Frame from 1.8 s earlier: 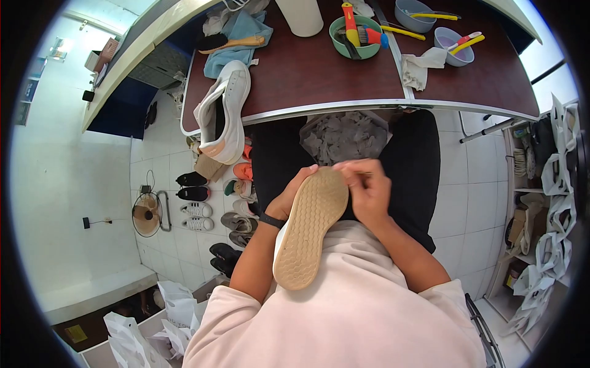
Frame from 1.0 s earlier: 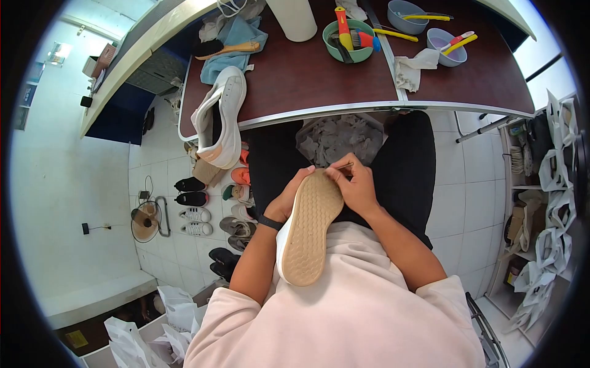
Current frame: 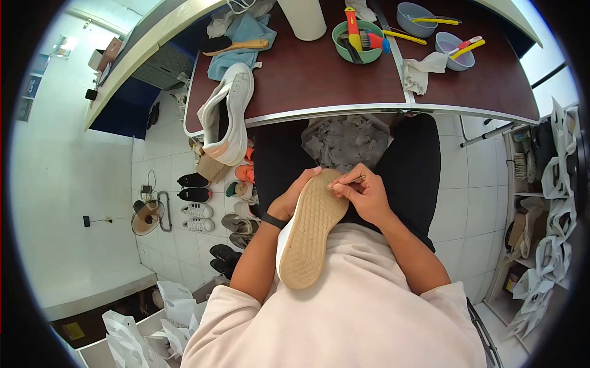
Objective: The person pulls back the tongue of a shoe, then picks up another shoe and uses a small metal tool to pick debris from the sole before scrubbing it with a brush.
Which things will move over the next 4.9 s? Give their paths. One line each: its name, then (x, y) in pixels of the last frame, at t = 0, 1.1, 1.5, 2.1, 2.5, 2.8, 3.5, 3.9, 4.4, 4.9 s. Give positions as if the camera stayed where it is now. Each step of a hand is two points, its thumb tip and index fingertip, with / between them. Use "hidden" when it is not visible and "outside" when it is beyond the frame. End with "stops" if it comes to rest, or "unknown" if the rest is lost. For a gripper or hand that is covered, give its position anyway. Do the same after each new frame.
small metal pick tool: (347, 183) (344, 186) (344, 186) (345, 186) (347, 187) (344, 186) (345, 187) (344, 188) (346, 189) (357, 195)
right hand: (337, 186)/(342, 184) (332, 189)/(340, 186) (335, 189)/(342, 185) (335, 190)/(342, 186) (336, 191)/(344, 187) (335, 188)/(342, 185) (334, 190)/(344, 186) (334, 191)/(342, 188) (336, 190)/(343, 187) (347, 197)/(355, 196)

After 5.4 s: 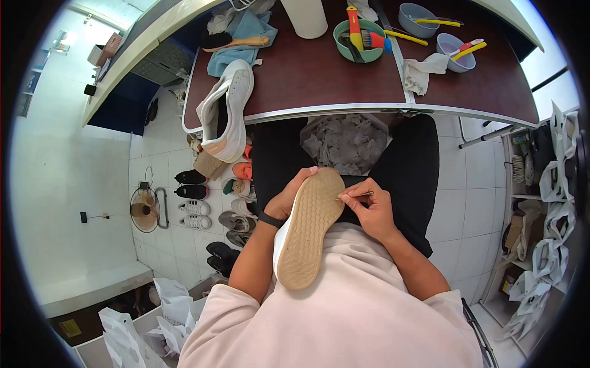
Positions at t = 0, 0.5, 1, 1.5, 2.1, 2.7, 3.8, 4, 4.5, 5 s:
white sneaker with tan sole: (307, 227) (306, 227) (308, 227) (306, 226) (312, 223) (316, 216) (314, 216) stops
small metal pick tool: (356, 196) (353, 198) (330, 231) (320, 232) (336, 181) (341, 210) (339, 209) (327, 216) (326, 219) (325, 225)
left hand: (316, 166)/(338, 175) (314, 166)/(337, 173) (316, 165)/(338, 173) (312, 166)/(337, 173) (314, 161)/(334, 172) (311, 156)/(330, 171) (310, 156)/(331, 169) (312, 159)/(333, 171) stops
right hand: (344, 197)/(352, 197) (343, 198)/(349, 198) (320, 235)/(328, 230) (312, 238)/(316, 234) (325, 182)/(335, 180) (326, 214)/(337, 207) (324, 211)/(333, 207) (316, 222)/(325, 216) (315, 224)/(325, 220) (314, 229)/(324, 226)

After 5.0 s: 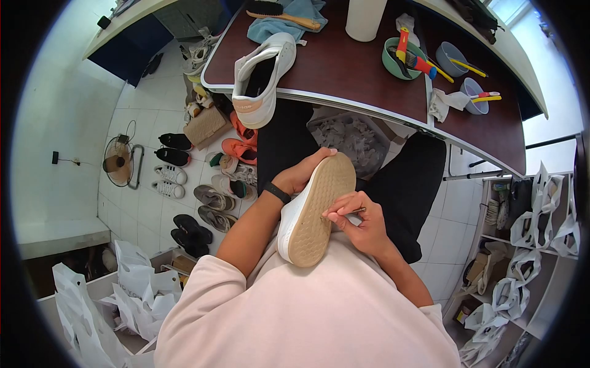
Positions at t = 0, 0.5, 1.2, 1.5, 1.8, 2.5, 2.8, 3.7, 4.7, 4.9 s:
small metal pick tool: (345, 213) (346, 212) (342, 207) (340, 207) (341, 205) (340, 203) (339, 205) (339, 207) (338, 202) (340, 198)
left hand: (333, 152)/(346, 165) (333, 151)/(347, 164) (311, 252)/(307, 190) (310, 251)/(301, 187) (310, 250)/(303, 190) (310, 248)/(303, 189) stops
right hand: (332, 215)/(344, 213) (334, 216)/(344, 212) (330, 211)/(338, 208) (329, 210)/(336, 208) (328, 210)/(338, 207) (327, 206)/(335, 205) (326, 208)/(334, 206) (325, 208)/(334, 206) (324, 203)/(333, 201) (325, 200)/(334, 200)

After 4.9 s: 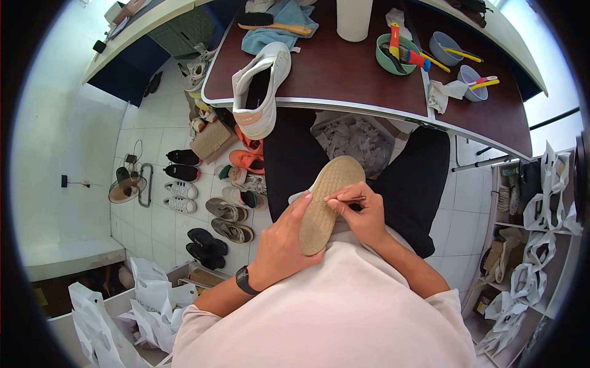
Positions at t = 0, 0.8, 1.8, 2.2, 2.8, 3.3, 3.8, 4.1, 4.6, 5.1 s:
small metal pick tool: (347, 200) (337, 208) (337, 228) (334, 226) (335, 229) (339, 231) (339, 224) (336, 224) (346, 231) (344, 231)
left hand: (321, 248)/(309, 194) (329, 246)/(300, 192) (326, 240)/(303, 189) (325, 240)/(300, 186) (326, 239)/(300, 183) (330, 240)/(302, 184) (332, 238)/(301, 183) stops
right hand: (332, 203)/(341, 202) (323, 212)/(332, 208) (322, 234)/(330, 230) (322, 228)/(328, 228) (322, 230)/(329, 229) (325, 233)/(333, 229) (325, 228)/(334, 224) (322, 228)/(331, 223) (329, 234)/(339, 231) (328, 232)/(339, 229)

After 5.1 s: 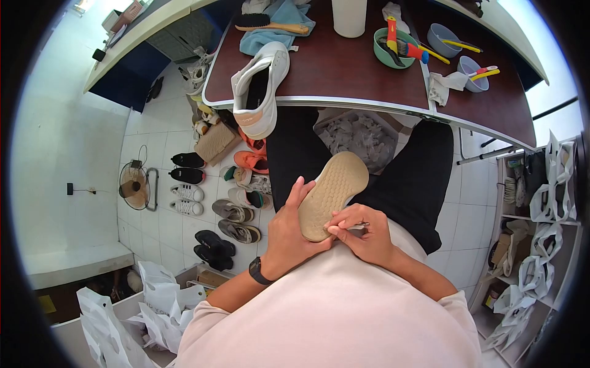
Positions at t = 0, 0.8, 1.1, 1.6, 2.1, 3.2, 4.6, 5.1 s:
small metal pick tool: (348, 227) (347, 230) (349, 230) (349, 226) (348, 223) (348, 225) (380, 188) (379, 173)
right hand: (332, 229)/(343, 226) (331, 233)/(343, 230) (331, 234)/(342, 230) (333, 228)/(345, 225) (333, 225)/(344, 223) (332, 226)/(343, 223) (365, 185)/(372, 186) (366, 171)/(373, 173)

